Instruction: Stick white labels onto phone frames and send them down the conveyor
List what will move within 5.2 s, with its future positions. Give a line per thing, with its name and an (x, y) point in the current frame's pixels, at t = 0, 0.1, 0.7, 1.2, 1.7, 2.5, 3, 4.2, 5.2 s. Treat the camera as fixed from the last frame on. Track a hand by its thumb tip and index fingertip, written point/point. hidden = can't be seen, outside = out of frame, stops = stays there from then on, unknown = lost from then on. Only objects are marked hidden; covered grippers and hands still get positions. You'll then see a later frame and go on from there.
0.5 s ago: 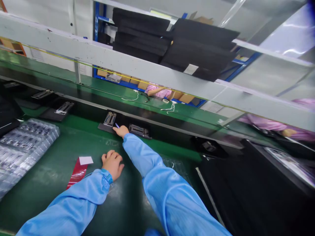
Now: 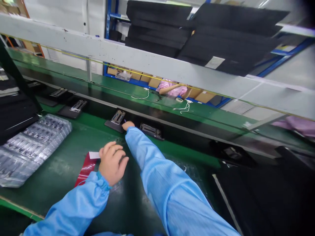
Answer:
purple tweezers: hidden hidden hidden hidden (157, 185) (140, 194) (149, 194) (162, 206) (150, 172)
red backing sheet with white labels: (87, 168) (87, 168) (87, 168) (87, 168) (85, 179) (104, 217) (135, 213) (127, 213) (109, 187)
black tray with phone frame: (117, 121) (117, 121) (117, 120) (118, 121) (140, 170) (141, 176) (143, 177) stops
left hand: (124, 157)/(124, 155) (112, 156)/(112, 153) (103, 124)/(99, 119) (108, 123)/(107, 120) (97, 163)/(98, 154) (101, 177)/(102, 175) (130, 189)/(131, 185) (136, 201)/(133, 199) (109, 170)/(107, 166)

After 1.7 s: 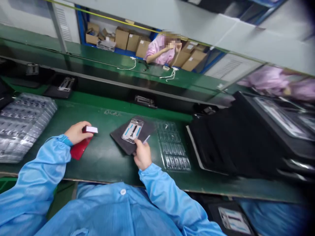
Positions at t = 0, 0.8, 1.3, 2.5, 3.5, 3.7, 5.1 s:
purple tweezers: (146, 140) (133, 149) (140, 145) (149, 149) (139, 131) (137, 132) (213, 137)
red backing sheet with white labels: (83, 142) (102, 161) (125, 156) (121, 162) (103, 150) (100, 147) hidden
left hand: (93, 134)/(92, 126) (98, 142)/(99, 141) (124, 145)/(125, 143) (129, 152)/(127, 152) (105, 137)/(103, 134) (100, 132)/(97, 130) unknown
right hand: (135, 137)/(133, 138) (133, 152)/(132, 144) (131, 148)/(130, 145) (135, 149)/(136, 150) (131, 133)/(132, 135) (129, 134)/(129, 136) (195, 135)/(190, 132)

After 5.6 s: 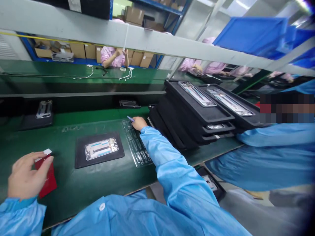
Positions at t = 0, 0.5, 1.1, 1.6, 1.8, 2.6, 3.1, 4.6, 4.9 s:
purple tweezers: (130, 119) (135, 115) (106, 147) (114, 147) (112, 145) hidden hidden (114, 147) (113, 149)
red backing sheet with white labels: (48, 176) (45, 170) stops
black tray with phone frame: (100, 149) (100, 149) (100, 149) (100, 149) (101, 150) (100, 156) stops
small flex cable part: hidden hidden (100, 155) (106, 146) (108, 147) hidden hidden hidden hidden
left hand: (53, 160)/(50, 155) (80, 156)/(79, 154) (100, 155)/(99, 152) (102, 155)/(100, 146) (100, 160)/(100, 148) (96, 166)/(98, 154) stops
right hand: (130, 122)/(132, 120) (130, 120)/(132, 120) (101, 153)/(101, 151) (108, 147)/(107, 149) (111, 144)/(109, 145) (105, 152)/(105, 152) (106, 151)/(105, 152) stops

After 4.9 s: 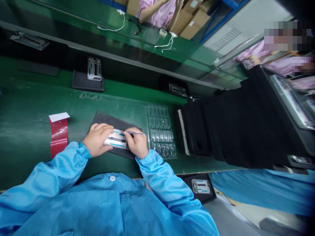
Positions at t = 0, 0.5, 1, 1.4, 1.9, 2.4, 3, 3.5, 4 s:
purple tweezers: (135, 134) (137, 130) (135, 132) (134, 133) (137, 134) (142, 136) (115, 135) (127, 110) hidden
black tray with phone frame: (116, 136) (116, 136) (116, 136) (116, 136) (116, 136) (116, 136) (119, 116) (128, 108) (148, 92)
left hand: (111, 146)/(115, 132) (111, 146)/(114, 133) (111, 146)/(114, 133) (111, 146)/(114, 133) (111, 146)/(114, 133) (111, 146)/(114, 133) (96, 124)/(94, 117) (110, 114)/(109, 107) (132, 101)/(137, 95)
right hand: (125, 132)/(123, 133) (127, 129)/(125, 130) (126, 131)/(123, 132) (125, 131)/(123, 132) (126, 132)/(124, 132) (131, 134)/(128, 134) (118, 132)/(119, 128) (126, 120)/(126, 110) (138, 106)/(139, 98)

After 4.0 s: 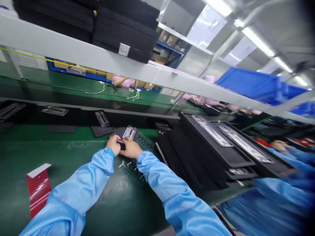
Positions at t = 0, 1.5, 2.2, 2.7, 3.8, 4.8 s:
purple tweezers: hidden (117, 162) hidden hidden (159, 181) (125, 181)
black tray with phone frame: (127, 137) (150, 138) stops
black tray with phone frame: (101, 123) (86, 153) (82, 194) (87, 192) (93, 191) (90, 212)
clear plastic parts tray: (139, 157) (136, 146) (136, 148) (135, 148) (148, 164) (148, 166)
left hand: (117, 145)/(120, 139) (67, 176)/(75, 168) outside/(68, 233) outside/(69, 229) outside (76, 192)/(90, 184)
right hand: (122, 148)/(123, 141) (119, 159)/(120, 154) (125, 169)/(126, 161) (128, 169)/(130, 162) (163, 186)/(164, 185) (123, 186)/(119, 184)

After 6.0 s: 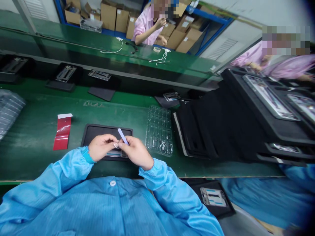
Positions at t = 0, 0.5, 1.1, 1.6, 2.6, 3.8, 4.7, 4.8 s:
purple tweezers: (123, 137) (132, 141) (129, 151) (132, 149) hidden hidden (133, 136) (132, 142)
small flex cable part: (117, 144) (119, 143) (121, 150) (127, 144) hidden hidden hidden hidden
left hand: (118, 143)/(118, 143) (118, 143)/(117, 142) (120, 152)/(118, 148) (112, 144)/(112, 139) (111, 149)/(112, 140) stops
right hand: (119, 143)/(120, 145) (120, 143)/(119, 142) (122, 153)/(122, 150) (129, 145)/(127, 144) (119, 141)/(118, 140) (119, 147)/(117, 142) (127, 141)/(123, 138) (124, 142)/(122, 140)

